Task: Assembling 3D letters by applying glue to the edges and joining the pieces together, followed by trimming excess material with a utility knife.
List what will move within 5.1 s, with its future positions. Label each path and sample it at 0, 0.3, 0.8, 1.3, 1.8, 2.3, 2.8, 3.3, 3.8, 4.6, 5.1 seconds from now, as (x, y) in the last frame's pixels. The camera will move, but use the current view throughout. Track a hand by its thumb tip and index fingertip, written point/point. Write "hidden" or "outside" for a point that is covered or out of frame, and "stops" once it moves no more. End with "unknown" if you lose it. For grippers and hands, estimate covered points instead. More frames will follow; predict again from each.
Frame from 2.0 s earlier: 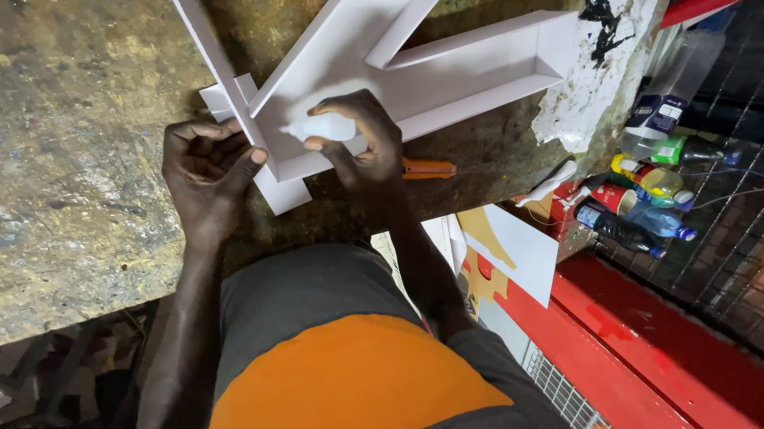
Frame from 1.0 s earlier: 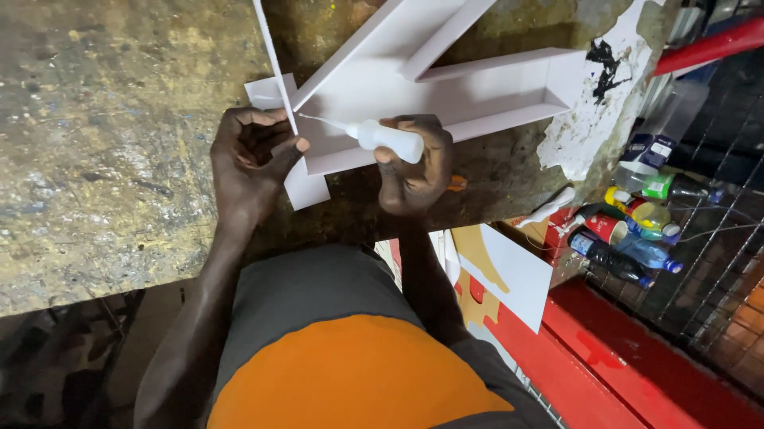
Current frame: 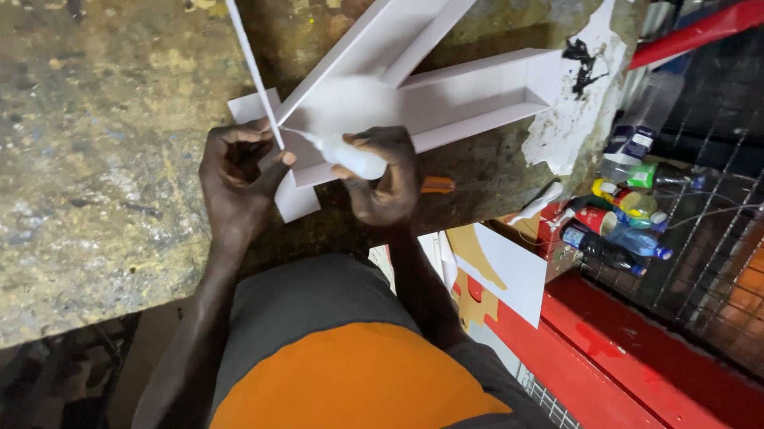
small white glue bottle: (351, 157) (345, 163) (328, 160) (385, 150) (263, 7) outside stops
large white 3D letter: (375, 98) (376, 97) (380, 101) (377, 102) (403, 110) (411, 101) (406, 114) (405, 127) (397, 143) stops
long white edging strip: (253, 72) (253, 68) (251, 68) (250, 72) (250, 66) (256, 57) (262, 74) (259, 90) (260, 107) (265, 112) (268, 122)
flat white rectangular offcut: (294, 199) (294, 199) (294, 199) (294, 199) (294, 199) (294, 199) (294, 199) (263, 128) (263, 137) (262, 138) (265, 144)
left hand: (295, 149)/(256, 138) (295, 152)/(257, 144) (288, 157)/(251, 146) (293, 153)/(266, 138) (291, 157)/(274, 132) (296, 159)/(277, 127) (302, 163)/(288, 138) (305, 186)/(291, 159) (314, 194)/(292, 172) (311, 203)/(298, 175) (316, 203)/(298, 178)
right hand: (330, 167)/(355, 149) (326, 174)/(348, 155) (321, 166)/(332, 153) (384, 151)/(402, 140) (261, 32)/outside (297, 123)/(295, 82) (295, 104)/(298, 102) (301, 120)/(297, 124) (308, 160)/(301, 157) (312, 147)/(301, 153) (312, 143)/(302, 152)

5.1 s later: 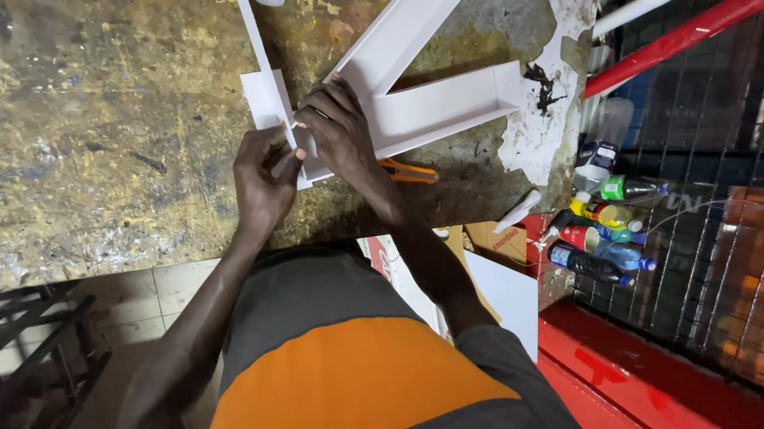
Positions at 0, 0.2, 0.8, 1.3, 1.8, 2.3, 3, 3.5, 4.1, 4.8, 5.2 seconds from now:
large white 3D letter: (378, 108) (379, 108) (379, 107) (379, 108) (380, 110) (379, 110) (378, 112) (375, 111) (348, 108) (352, 113) (339, 88)
long white edging strip: (266, 69) (265, 68) (265, 70) (266, 71) (269, 73) (270, 74) (256, 52) (251, 26) (242, 23) (233, 46) (211, 138)
left hand: (303, 149)/(288, 129) (304, 148)/(284, 126) (301, 149)/(286, 127) (301, 151)/(294, 130) (303, 152)/(293, 133) (290, 161)/(296, 134) (284, 127)/(282, 120) (279, 121)/(308, 100) (278, 132)/(301, 117) (278, 155)/(306, 138) (309, 181)/(310, 162)
right hand: (304, 114)/(295, 115) (309, 112)/(296, 117) (299, 117)/(292, 119) (304, 124)/(298, 122) (315, 115)/(298, 122) (310, 111)/(297, 120) (315, 116)/(296, 122) (301, 126)/(300, 115) (365, 99)/(401, 75) (373, 97)/(388, 66) (340, 84)/(339, 47)

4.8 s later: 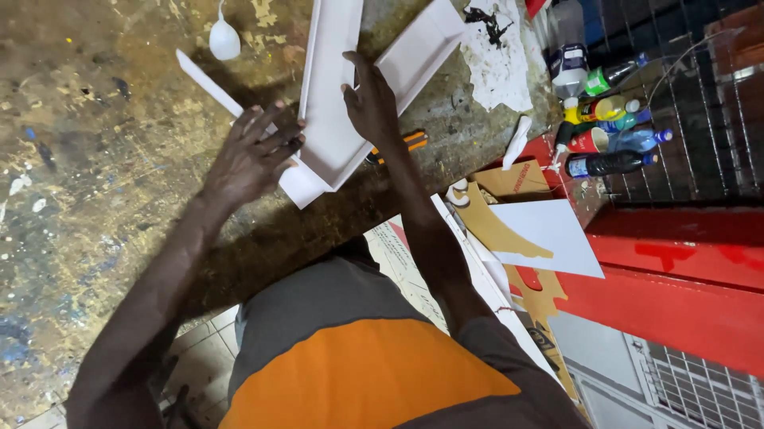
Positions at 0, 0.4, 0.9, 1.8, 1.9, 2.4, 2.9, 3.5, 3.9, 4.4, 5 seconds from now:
orange utility knife: (408, 142) (408, 142) (408, 142) (402, 124) (397, 127) (416, 134) (414, 96) (396, 116) (392, 125) (387, 133) (378, 126)
large white 3D letter: (334, 107) (315, 88) (318, 92) (342, 64) (340, 67) (333, 70) (334, 67) (340, 58) (349, 58) (344, 64) (335, 62)
long white edging strip: (218, 94) (231, 172) (259, 184) (275, 154) (271, 157) (266, 159) (271, 157) (280, 152) (287, 141) (279, 143) (277, 145)
left hand: (289, 170)/(305, 146) (323, 177)/(316, 160) (339, 162)/(327, 141) (341, 134)/(334, 104) (336, 136)/(334, 106) (339, 134)/(328, 107) (342, 133)/(330, 108) (339, 130)/(329, 98) (352, 111)/(323, 87) (345, 113)/(319, 91) (339, 118)/(323, 98)
right hand: (345, 87)/(346, 54) (314, 87)/(300, 55) (338, 91)/(326, 67) (392, 122)/(398, 107) (388, 133)/(401, 115) (421, 135)/(424, 95) (430, 122)/(409, 101) (404, 129)/(405, 125) (407, 139)/(398, 113) (402, 145)/(395, 115) (392, 127)/(376, 105)

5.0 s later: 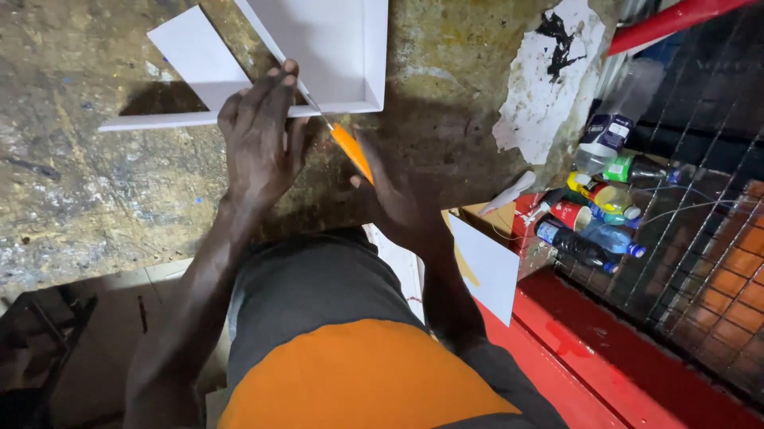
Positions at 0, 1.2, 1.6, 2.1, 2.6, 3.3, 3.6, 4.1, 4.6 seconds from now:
orange utility knife: (350, 150) (353, 149) (354, 152) (353, 152) (354, 154) (350, 148) (347, 143) (345, 136) (337, 130)
large white 3D letter: (328, 30) outside outside outside outside outside outside outside outside
long white edging strip: (195, 119) (182, 85) (179, 77) (174, 74) (173, 73) (170, 77) (175, 89) (182, 105) (200, 123)
left hand: (304, 111)/(290, 77) (307, 113)/(296, 78) (303, 115)/(297, 77) (294, 112)/(298, 77) (291, 113)/(299, 75) (292, 112)/(297, 73) (295, 111)/(299, 75) (305, 105)/(298, 65) (308, 126)/(305, 97)
right hand: (361, 178)/(356, 129) (356, 168)/(364, 135) (359, 175)/(364, 144) (356, 178)/(363, 141) (358, 182)/(368, 149) (357, 175)/(371, 152) (348, 175)/(363, 151) (342, 161)/(354, 127) (350, 163)/(344, 114)

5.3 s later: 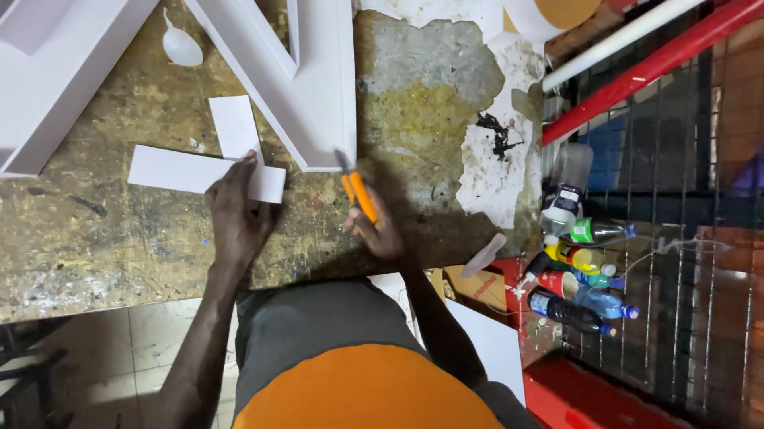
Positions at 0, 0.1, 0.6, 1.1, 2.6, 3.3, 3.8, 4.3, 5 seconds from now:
small white glue bottle: (181, 46) (181, 46) (181, 46) (181, 46) (181, 46) (181, 46) (181, 46) (181, 46) (335, 200)
orange utility knife: (359, 194) (373, 184) (397, 159) stops
long white edging strip: (201, 173) (197, 173) (237, 166) (333, 159) (435, 33) (435, 33) (435, 33) (435, 33) hidden
left hand: (265, 193)/(256, 160) (260, 193)/(251, 161) (287, 179)/(300, 151) (294, 150)/(267, 115) (299, 156)/(289, 137) (299, 156)/(287, 138) (292, 155)/(289, 136) (203, 63)/(167, 35) (345, 208)/(343, 184)
right hand: (355, 213)/(360, 181) (365, 200)/(371, 170) (387, 189)/(422, 160) (340, 209)/(344, 172) (312, 167)/(313, 163) (310, 169)/(316, 169) (311, 169)/(314, 153) (297, 167)/(299, 143) (385, 180)/(410, 158)

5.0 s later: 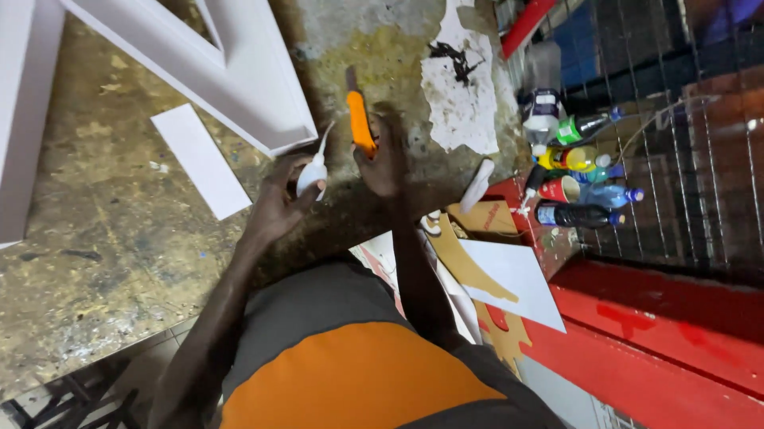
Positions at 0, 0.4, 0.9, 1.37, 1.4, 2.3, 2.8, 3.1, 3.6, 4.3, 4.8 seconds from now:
small white glue bottle: (312, 176) (323, 181) (325, 180) (325, 182) (325, 181) (309, 187) (327, 175) (330, 158) (330, 144) (316, 140) (315, 139)
orange utility knife: (359, 120) (379, 156) (383, 168) (373, 167) (371, 167) (389, 133) stops
left hand: (322, 181)/(313, 158) (336, 183)/(326, 167) (340, 181)/(331, 167) (339, 183)/(330, 171) (339, 183)/(330, 171) (317, 194)/(307, 172) (308, 190)/(314, 175) (249, 154)/(259, 139) (248, 144)/(257, 155) (248, 157)/(257, 151) (251, 156)/(258, 149)
right hand: (357, 143)/(374, 112) (395, 164)/(385, 144) (400, 194)/(393, 169) (395, 197)/(384, 169) (394, 197)/(384, 169) (396, 159)/(410, 129) (330, 180)/(327, 164) (332, 166)/(328, 147) (330, 146)/(332, 131) (308, 142)/(312, 130) (307, 142)/(313, 128)

